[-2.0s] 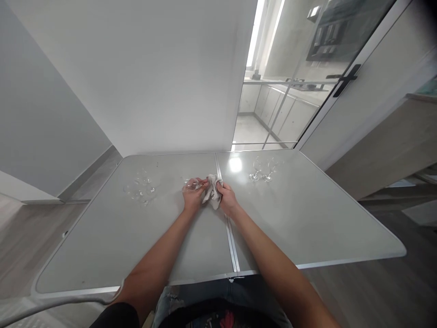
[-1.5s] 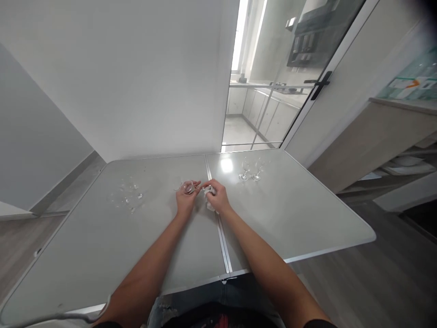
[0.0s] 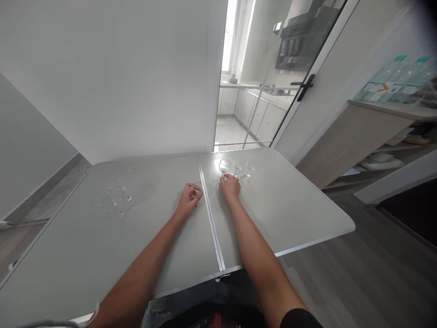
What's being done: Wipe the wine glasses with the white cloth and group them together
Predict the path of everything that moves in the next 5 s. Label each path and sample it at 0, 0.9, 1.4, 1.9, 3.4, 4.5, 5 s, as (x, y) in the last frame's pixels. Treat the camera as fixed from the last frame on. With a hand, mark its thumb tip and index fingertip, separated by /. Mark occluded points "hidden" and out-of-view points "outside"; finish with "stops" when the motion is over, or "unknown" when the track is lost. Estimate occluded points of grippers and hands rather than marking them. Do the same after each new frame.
white cloth: (225, 180) (222, 184) hidden hidden (204, 192) (199, 184) (193, 187)
clear wine glass: (123, 192) (123, 192) (123, 192) (138, 188) (179, 184) (186, 184) (186, 185)
left hand: (203, 193)/(203, 193) (186, 184)/(182, 197) (175, 183)/(174, 195) (173, 182)/(175, 188) (183, 185)/(185, 179) (188, 187)/(187, 179) (184, 187)/(190, 189)
right hand: (223, 178)/(223, 177) (220, 180)/(220, 181) (132, 195)/(119, 179) (142, 182)/(144, 183) (213, 180)/(214, 177) (207, 177)/(209, 178) (196, 197)/(194, 176)

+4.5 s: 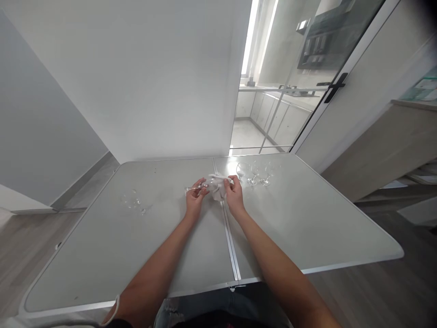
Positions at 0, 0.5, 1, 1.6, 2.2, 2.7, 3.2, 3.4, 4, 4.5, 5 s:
white cloth: (216, 187) (210, 189) (211, 191) (211, 190) (205, 196) (209, 189) (209, 188) (211, 191) (207, 191) (211, 188) (216, 187)
left hand: (206, 189)/(204, 180) (202, 188)/(207, 191) (200, 186)/(204, 181) (200, 186)/(204, 180) (196, 184)/(200, 188) (199, 185)/(203, 184) (202, 187)/(204, 180) (202, 187)/(204, 181) (199, 186)/(201, 184) stops
right hand: (225, 180)/(227, 181) (214, 199)/(212, 179) (221, 188)/(218, 174) (217, 196)/(217, 173) (212, 203)/(202, 183) (213, 199)/(215, 176) (215, 198)/(215, 176) (216, 196)/(214, 178) (214, 198)/(209, 178) (217, 195)/(215, 176) unknown

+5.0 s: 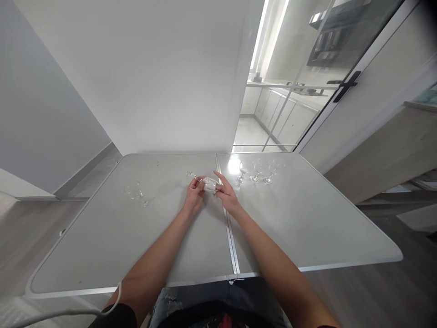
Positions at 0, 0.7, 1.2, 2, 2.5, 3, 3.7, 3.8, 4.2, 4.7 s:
white cloth: (219, 183) (227, 180) (225, 202) (226, 195) (223, 180) (222, 186) (223, 186) (225, 185) (232, 187) (222, 179)
clear wine glass: (205, 182) (202, 182) (204, 183) (210, 182) (217, 183) (218, 188) (219, 191) (219, 191) (226, 191) (216, 185)
left hand: (203, 182)/(203, 179) (201, 182)/(198, 180) (208, 185)/(206, 179) (212, 186)/(215, 185) (216, 187)/(221, 190) (215, 192)/(216, 202) (224, 198)/(219, 206) (224, 198)/(219, 207) (222, 200)/(219, 208) (215, 188)/(215, 195)

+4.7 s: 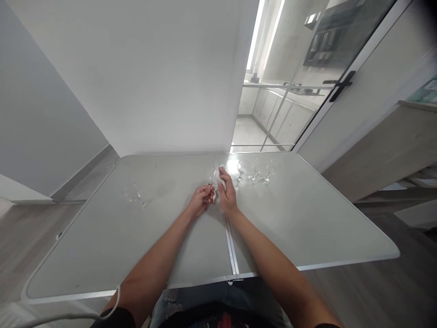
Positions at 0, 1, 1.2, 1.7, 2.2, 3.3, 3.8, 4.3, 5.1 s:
white cloth: (220, 179) (230, 183) (223, 182) (209, 187) (210, 195) (208, 193) (207, 196) (212, 198) (208, 192)
clear wine glass: (214, 185) (224, 189) (220, 187) (203, 181) stops
left hand: (213, 188)/(214, 195) (221, 198)/(220, 204) (217, 192)/(217, 197) (207, 185)/(204, 176) (204, 183)/(207, 177) (203, 183)/(201, 177) (200, 182)/(202, 176) (203, 184)/(205, 177) (204, 183)/(203, 176)
right hand: (219, 184)/(216, 179) (233, 174)/(227, 178) (231, 176)/(225, 179) (210, 188)/(208, 180) (209, 189)/(208, 190) (207, 193)/(207, 189) (206, 192)/(205, 191) (209, 191)/(207, 194) (207, 191)/(208, 188)

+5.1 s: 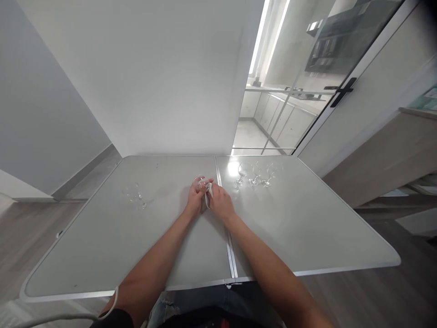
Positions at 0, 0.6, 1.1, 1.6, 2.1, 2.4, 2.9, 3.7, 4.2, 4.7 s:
white cloth: (208, 194) (211, 193) (226, 188) (214, 189) (210, 194) (210, 194) (212, 192) (213, 196) (217, 198) (233, 200)
clear wine glass: (201, 185) (203, 185) (195, 183) (195, 187) (192, 186) (191, 187) (194, 188) (193, 188) (198, 187) (206, 190)
left hand: (205, 185)/(204, 178) (207, 186)/(205, 178) (195, 181)/(193, 175) (205, 185)/(200, 183) (201, 183)/(197, 183) (202, 184)/(198, 184) (204, 184)/(200, 184) (206, 185)/(201, 185) (208, 186)/(204, 185) (216, 192)/(213, 186)
right hand: (207, 193)/(209, 190) (211, 191)/(210, 187) (227, 181)/(225, 181) (216, 185)/(215, 181) (211, 189)/(209, 183) (212, 189)/(209, 186) (217, 186)/(214, 184) (215, 193)/(210, 182) (219, 193)/(213, 185) (214, 193)/(211, 189)

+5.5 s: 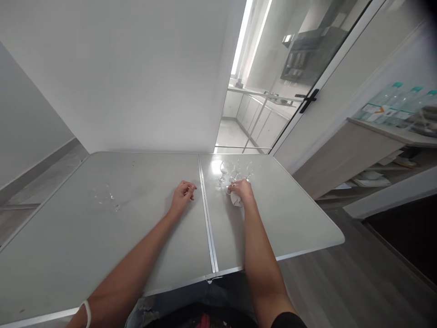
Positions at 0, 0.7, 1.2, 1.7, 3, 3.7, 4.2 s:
white cloth: (236, 199) (208, 210) (191, 204) (174, 198) (199, 187) (193, 188) (192, 191)
clear wine glass: (108, 198) (108, 198) (108, 198) (163, 180) (183, 184) stops
left hand: (195, 186)/(197, 190) (188, 183)/(192, 189) (184, 181)/(188, 187) (173, 178)/(184, 182) (176, 181)/(180, 178) stops
right hand: (230, 190)/(231, 190) (195, 205)/(198, 206) (99, 201)/(105, 189) (169, 177)/(172, 183) (208, 179)/(203, 179) (194, 197)/(197, 175) (200, 188)/(197, 176)

